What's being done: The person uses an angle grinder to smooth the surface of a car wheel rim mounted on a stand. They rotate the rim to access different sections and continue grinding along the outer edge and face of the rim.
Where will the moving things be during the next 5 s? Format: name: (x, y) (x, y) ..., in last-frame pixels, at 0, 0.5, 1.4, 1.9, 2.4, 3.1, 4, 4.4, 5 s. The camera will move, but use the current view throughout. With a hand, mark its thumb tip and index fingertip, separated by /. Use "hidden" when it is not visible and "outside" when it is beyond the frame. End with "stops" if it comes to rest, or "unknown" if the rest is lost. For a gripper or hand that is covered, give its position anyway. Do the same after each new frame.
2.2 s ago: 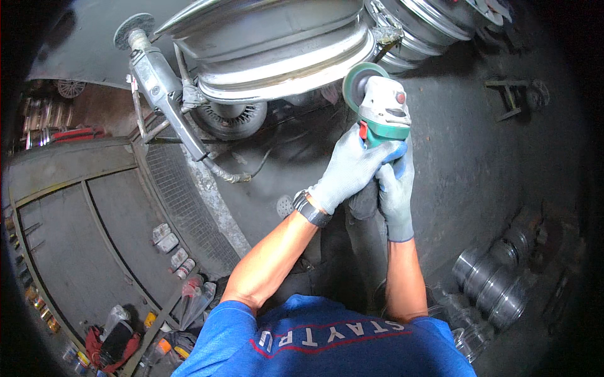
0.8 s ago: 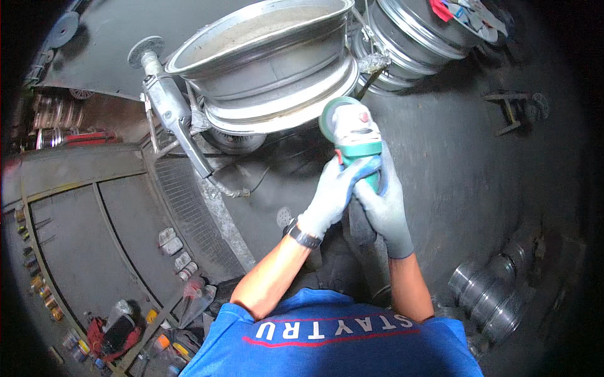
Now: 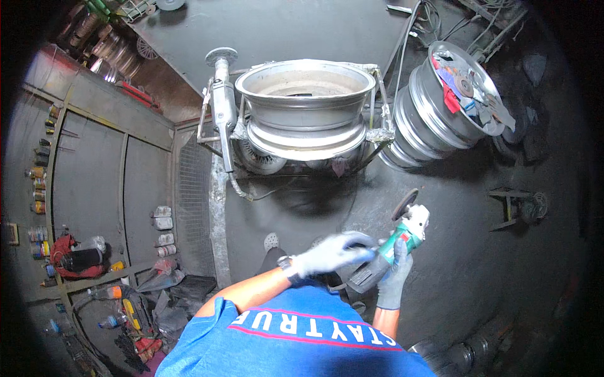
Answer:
green angle grinder: (391, 248) (445, 231) (432, 103) (449, 98) (471, 169) (458, 217) (489, 188) (492, 174) (485, 147)
silver alloy wheel rim: (305, 107) (310, 107) (309, 109) (315, 80) (352, 50) (368, 66) (355, 61) (359, 62) (361, 64)
left hand: (364, 247)/(367, 234) (256, 138)/(269, 133) (293, 152)/(267, 141) (303, 122)/(303, 116) (310, 74)/(312, 73) (326, 30)/(332, 31) (321, 62)/(305, 56) (332, 80)/(327, 93) (344, 103)/(340, 118)
right hand: (401, 241)/(395, 233) (452, 229)/(445, 210) (440, 92)/(427, 89) (456, 90)/(442, 84) (476, 164)/(468, 157) (464, 215)/(461, 204) (494, 183)/(487, 172) (497, 171)/(490, 156) (495, 144)/(485, 124)

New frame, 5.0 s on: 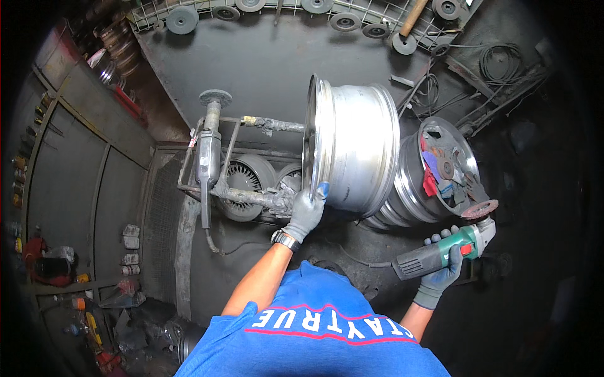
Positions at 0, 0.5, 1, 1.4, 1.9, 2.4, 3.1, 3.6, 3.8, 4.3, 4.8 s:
green angle grinder: (449, 249) (438, 212) (417, 181) (427, 165) (396, 150) (380, 117) (372, 182) (377, 121) (374, 154) (375, 124) (373, 165)
left hand: (326, 189)/(319, 198) (338, 213)/(323, 196) (411, 228)/(393, 205) (424, 227)/(406, 193) (392, 187)/(382, 170) (399, 125)/(395, 122) (395, 194)/(390, 179) (396, 142)/(398, 144) (395, 168)/(394, 159) (395, 146)/(396, 146) (394, 180)/(394, 167)
right hand: (459, 248)/(455, 226) (450, 210)/(436, 193) (428, 179)/(416, 166) (432, 184)/(420, 158) (398, 176)/(397, 139) (396, 142)/(382, 106) (400, 199)/(367, 155) (399, 154)/(378, 108) (398, 176)/(373, 129) (397, 156)/(376, 109) (398, 187)/(372, 139)

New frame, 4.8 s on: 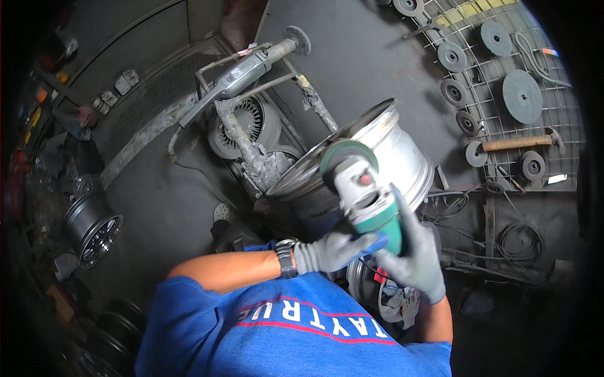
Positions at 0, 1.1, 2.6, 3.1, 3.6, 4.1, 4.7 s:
green angle grinder: (372, 211) (405, 178) (372, 206) (411, 168) (426, 154) (426, 151) (431, 147)
left hand: (377, 241)/(384, 231) (411, 209)/(410, 210) (381, 235)/(389, 222) (415, 202)/(417, 200) (420, 207)/(427, 181) (428, 188)/(428, 185) (428, 183)/(433, 174)
right hand: (377, 250)/(395, 190) (408, 221)/(421, 167) (395, 242)/(404, 177) (419, 210)/(428, 155) (433, 195)/(433, 151) (432, 195)/(432, 150) (442, 181)/(434, 145)

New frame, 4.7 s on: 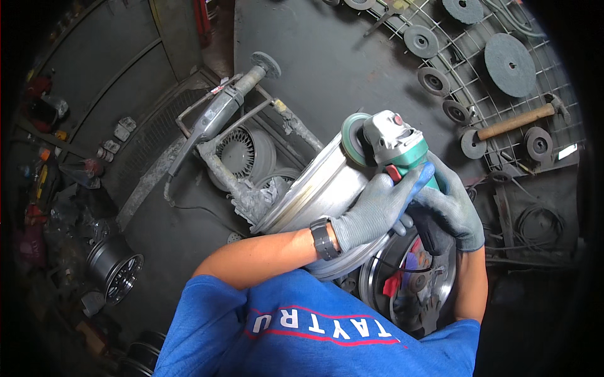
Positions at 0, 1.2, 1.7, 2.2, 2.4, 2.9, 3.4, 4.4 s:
green angle grinder: (407, 156) (406, 155) (405, 154) (382, 194) (404, 166) (398, 172) (373, 208) (344, 244)
left hand: (410, 198)/(419, 184) (417, 208)/(418, 181) (422, 193)/(421, 187) (388, 247)/(397, 222) (413, 185)/(421, 188) (407, 219)/(418, 199) (376, 251)/(394, 233) (350, 281)/(369, 262)
right hand: (417, 199)/(410, 154) (416, 201)/(414, 150) (415, 201)/(410, 151) (387, 249)/(396, 176) (407, 206)/(408, 158) (394, 229)/(404, 171) (372, 262)/(386, 189) (346, 288)/(364, 218)

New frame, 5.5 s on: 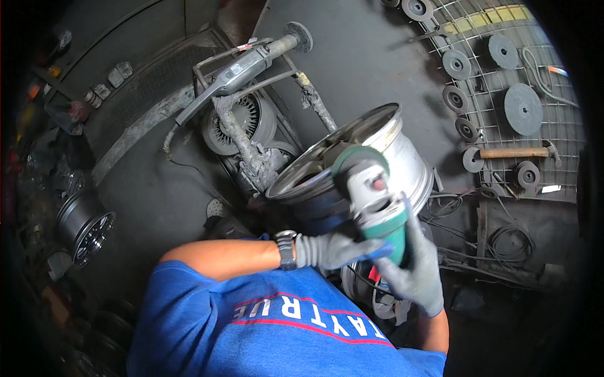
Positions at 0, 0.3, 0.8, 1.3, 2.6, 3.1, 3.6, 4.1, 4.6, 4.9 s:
green angle grinder: (380, 216) (372, 222) (361, 233) (392, 208) (352, 227) (412, 178) (424, 168) (372, 209) (438, 147) (362, 210)
left hand: (381, 249)/(390, 242) (369, 256)/(384, 241) (370, 263)/(383, 253) (389, 247)/(401, 235) (359, 263)/(372, 251) (417, 212)/(414, 215) (421, 205)/(428, 194) (366, 248)/(383, 236) (440, 165)/(430, 178) (366, 243)/(373, 235)
right hand: (377, 257)/(403, 195) (377, 261)/(400, 199) (371, 267)/(393, 206) (386, 250)/(411, 192) (370, 265)/(391, 201) (414, 224)/(428, 172) (429, 209)/(436, 161) (395, 249)/(408, 183) (440, 182)/(439, 144) (394, 247)/(401, 182)

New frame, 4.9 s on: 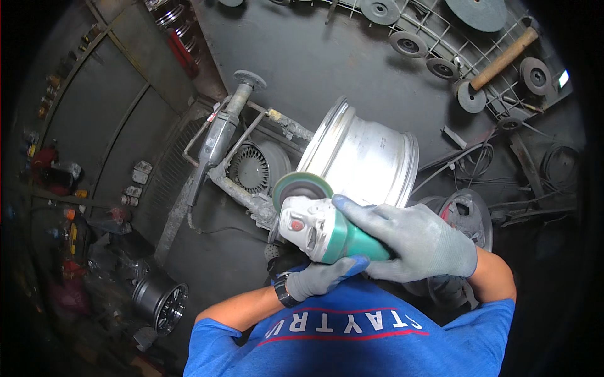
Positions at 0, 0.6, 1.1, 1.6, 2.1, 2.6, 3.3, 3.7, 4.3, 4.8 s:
green angle grinder: (332, 234) (377, 155) (376, 162) (341, 220) (377, 161) (389, 138) (389, 128) (355, 219) (348, 225) (356, 211)
left hand: (357, 261)/(371, 247) (397, 211)/(408, 184) (400, 192)/(412, 182) (374, 249)/(382, 232) (397, 209)/(409, 191) (411, 165)/(419, 178) (416, 148)/(424, 166) (380, 245)/(394, 229) (377, 254)/(393, 238) (386, 242)/(401, 233)
right hand: (374, 262)/(350, 193) (402, 197)/(391, 131) (407, 197)/(386, 129) (391, 245)/(362, 178) (405, 204)/(390, 135) (406, 187)/(395, 124) (407, 174)/(395, 126) (379, 256)/(365, 182) (373, 265)/(360, 187) (379, 258)/(373, 175)

